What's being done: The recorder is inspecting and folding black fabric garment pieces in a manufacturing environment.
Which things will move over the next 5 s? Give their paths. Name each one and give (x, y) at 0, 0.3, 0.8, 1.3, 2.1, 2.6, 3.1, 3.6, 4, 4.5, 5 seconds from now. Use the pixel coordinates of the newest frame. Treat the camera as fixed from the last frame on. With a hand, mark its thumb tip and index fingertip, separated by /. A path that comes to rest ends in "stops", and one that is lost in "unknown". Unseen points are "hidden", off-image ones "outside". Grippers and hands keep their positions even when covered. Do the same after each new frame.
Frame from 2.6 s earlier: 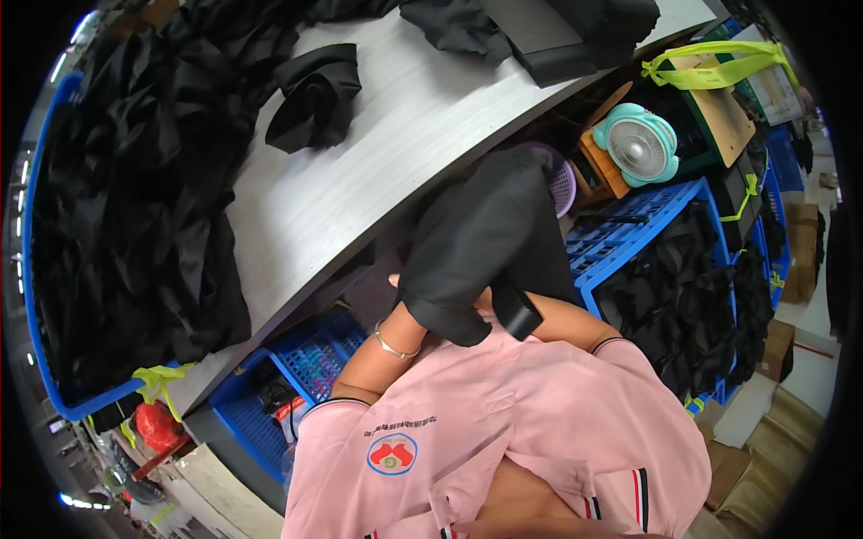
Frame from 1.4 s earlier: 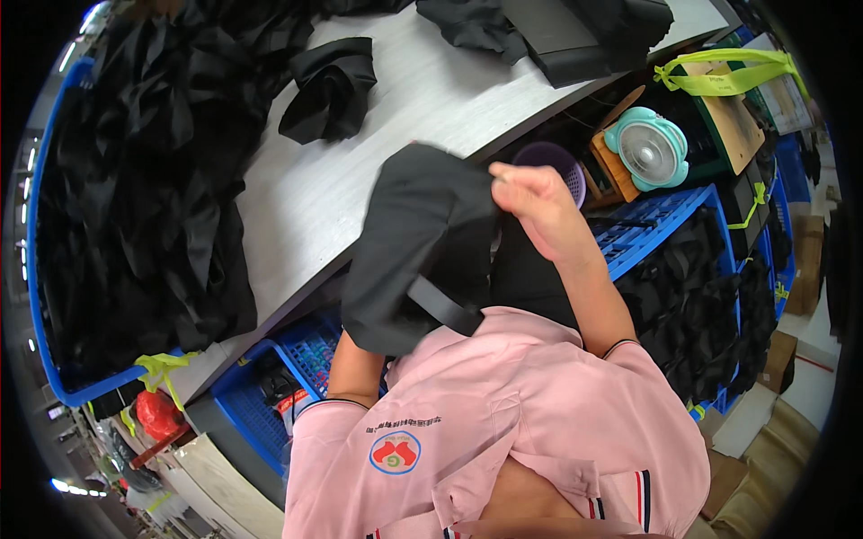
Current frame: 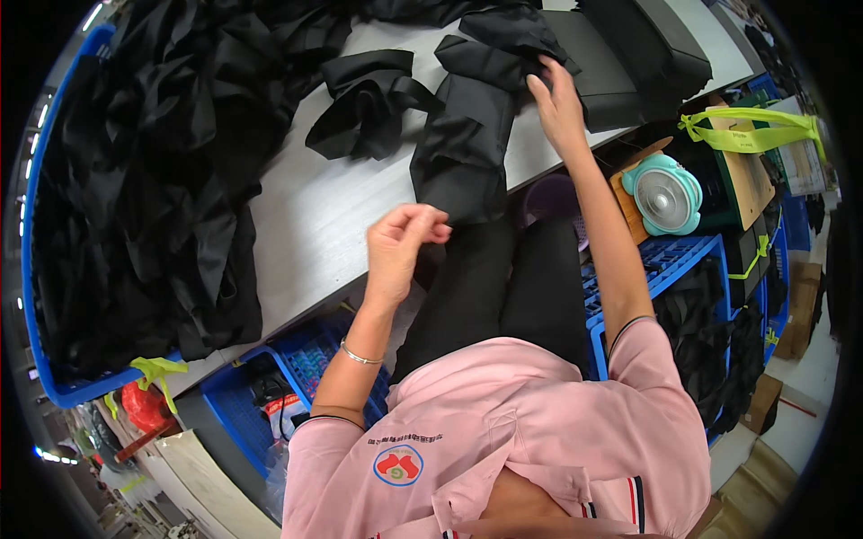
black fabric sleeve with strap loop: (465, 135) (470, 134) (480, 126) (475, 130) (444, 110) (443, 106) stops
dark gray padding sheet: hidden hidden hidden hidden hidden hidden hidden (580, 55) (603, 82) (557, 276) (524, 252)
crumpled black fabric piece: (519, 30) (519, 30) (519, 30) (519, 30) (519, 30) (519, 30) (483, 31) (502, 46) stops
left hand: (427, 211)/(434, 202) (432, 144)/(437, 129) (472, 180)/(463, 150) (474, 173)/(470, 155) (437, 178)/(407, 144) (396, 175)/(372, 147) (421, 177)/(386, 152) (401, 169)/(382, 150) (473, 225)/(471, 202) (528, 242)/(574, 252) (547, 258)/(547, 239)
right hand: (536, 81)/(543, 67) (508, 171)/(501, 163) (490, 174)/(488, 170) (488, 178)/(491, 169) (502, 141)/(534, 121) (526, 131)/(540, 102) (491, 81)/(493, 54) (581, 78)/(585, 78) (600, 140)/(603, 136) (561, 319)/(556, 317) (552, 308)/(564, 278)

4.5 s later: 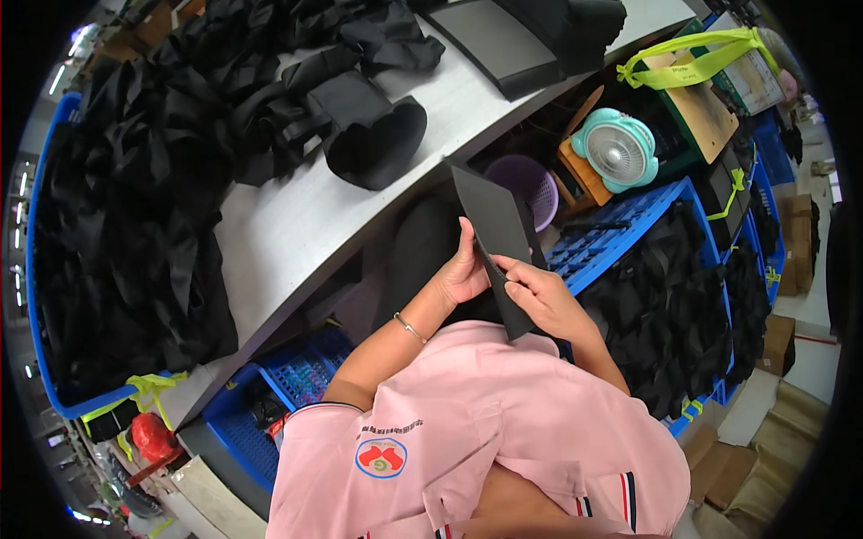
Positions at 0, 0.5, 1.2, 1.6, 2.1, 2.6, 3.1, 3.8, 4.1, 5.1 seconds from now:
black fabric sleeve with strap loop: (353, 108) (353, 108) (360, 101) (422, 151) (447, 149) (444, 156) (430, 162) (376, 163) (399, 148) (375, 156)
dark gray padding sheet: (499, 243) (456, 225) (428, 198) hidden hidden hidden hidden hidden hidden hidden
left hand: (459, 215)/(517, 218) (477, 224)/(478, 208) (387, 176)/(407, 152) (431, 247)/(425, 203) (435, 243)/(423, 192) (420, 253)/(421, 203) (411, 258)/(404, 205) (357, 258)/(345, 227) (406, 238)/(411, 235) (389, 236)/(376, 217)
right hand: (509, 284)/(506, 283) (495, 273)/(503, 242) (438, 202)/(438, 182) (444, 191)/(436, 178) (468, 162)/(452, 159) (465, 161)/(449, 154) (450, 165)/(435, 157) (388, 237)/(380, 224) (397, 225)/(393, 210) (382, 239)/(388, 233)

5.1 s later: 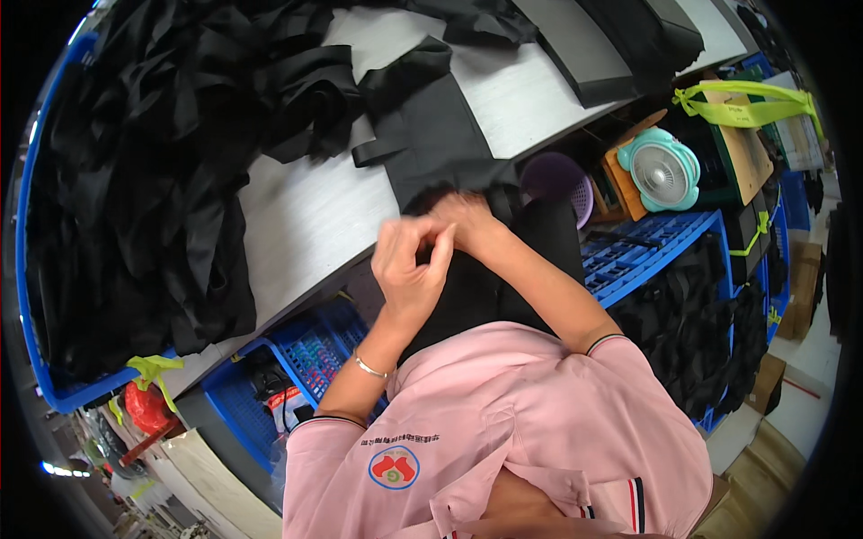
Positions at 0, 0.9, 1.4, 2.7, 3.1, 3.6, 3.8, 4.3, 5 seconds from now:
black fabric sleeve with strap loop: (431, 135) (460, 202) (487, 251) (474, 243) (476, 245) (470, 241) (472, 240) (457, 246) (477, 245)
left hand: (449, 229)/(441, 207) (432, 215)/(420, 197) (444, 244)/(440, 219) (469, 250)/(450, 224) (460, 255)/(453, 228) (454, 247)/(450, 228) (454, 244)/(448, 225) (440, 251)/(437, 237) (460, 246)/(451, 220)
right hand: (427, 224)/(433, 219) (472, 302)/(470, 295) (518, 251)/(508, 228) (498, 236)/(510, 229) (500, 239)/(493, 236) (498, 232)/(499, 227) (547, 193)/(544, 194) (612, 117)/(603, 127) (500, 236)/(496, 221)

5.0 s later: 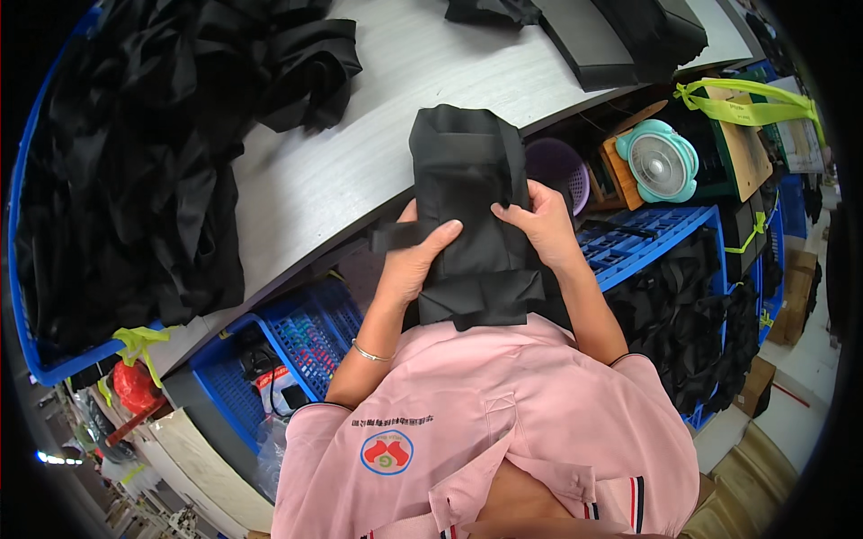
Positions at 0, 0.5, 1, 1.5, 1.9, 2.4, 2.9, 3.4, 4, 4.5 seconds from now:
black fabric sleeve with strap loop: (472, 220) (463, 216) (477, 213) (471, 200) (459, 191) (452, 168) (445, 166) (438, 154) (460, 185) (451, 220)
left hand: (455, 219)/(446, 194) (448, 231)/(441, 217) (446, 232)/(438, 217) (439, 221)/(431, 211) (426, 214)/(415, 196) (424, 189)/(417, 191) (414, 173)/(419, 152) (455, 145)/(455, 107) (383, 180)/(380, 179) (421, 206)/(421, 198)
right hand: (495, 211)/(492, 196) (492, 220)/(495, 221) (504, 195)/(505, 191) (500, 180)/(515, 191) (497, 174)/(498, 178) (478, 151)/(490, 157) (471, 154)/(491, 171) (502, 199)/(516, 158) (515, 231)/(513, 214) (525, 267)/(510, 241)

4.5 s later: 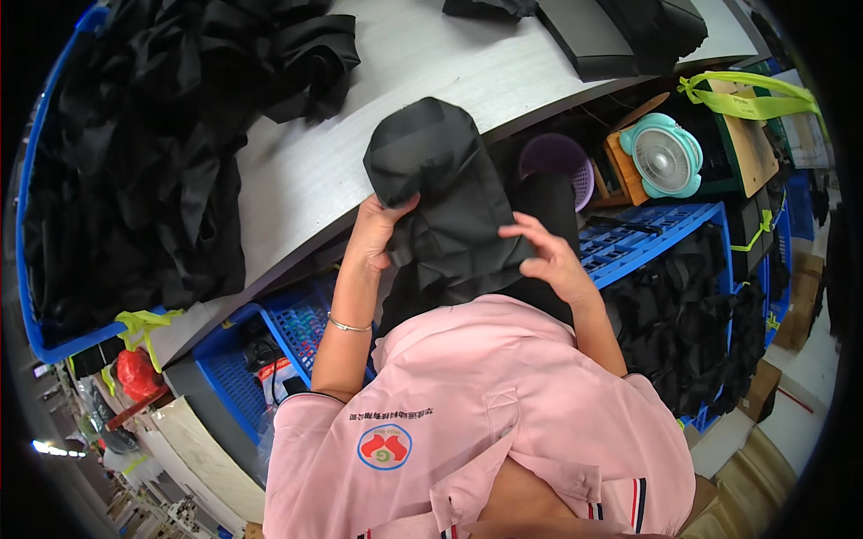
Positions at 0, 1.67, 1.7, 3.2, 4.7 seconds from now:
black fabric sleeve with strap loop: (449, 209) (483, 215) (478, 215) (464, 210) (421, 171)
left hand: (418, 195)/(420, 187) (461, 214)/(458, 198) (460, 213)/(457, 198) (443, 210)/(443, 197) (419, 199)/(427, 206)
right hand: (523, 256)/(507, 230) (505, 204)/(499, 187) (502, 207)/(497, 192) (486, 201)/(482, 189) (506, 201)/(507, 184)

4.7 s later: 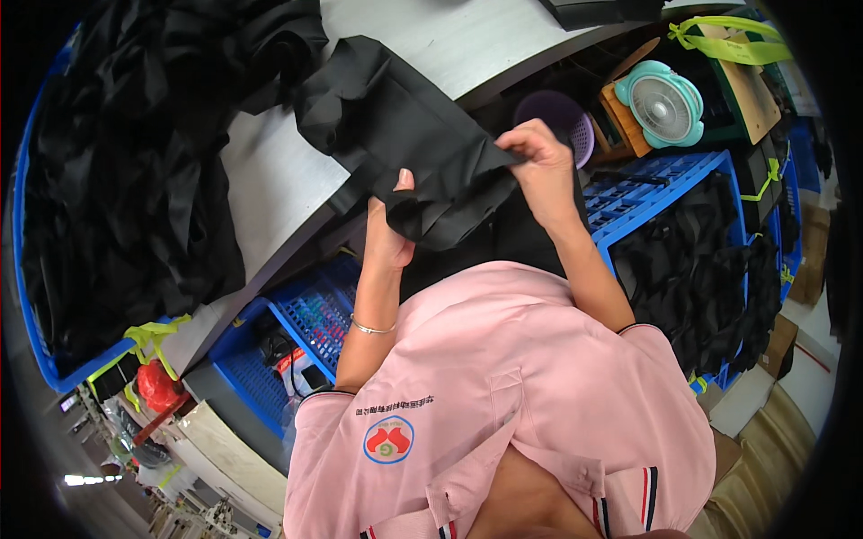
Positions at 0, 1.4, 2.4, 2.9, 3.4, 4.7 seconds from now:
black fabric sleeve with strap loop: (409, 141) (734, 236) (734, 236) (720, 228) (740, 194) (463, 182)
right hand: (498, 161)/(497, 144) (623, 220)/(643, 214) (432, 221)/(398, 260) (720, 234)/(723, 248) (744, 253)/(745, 235) (571, 213)/(561, 209)

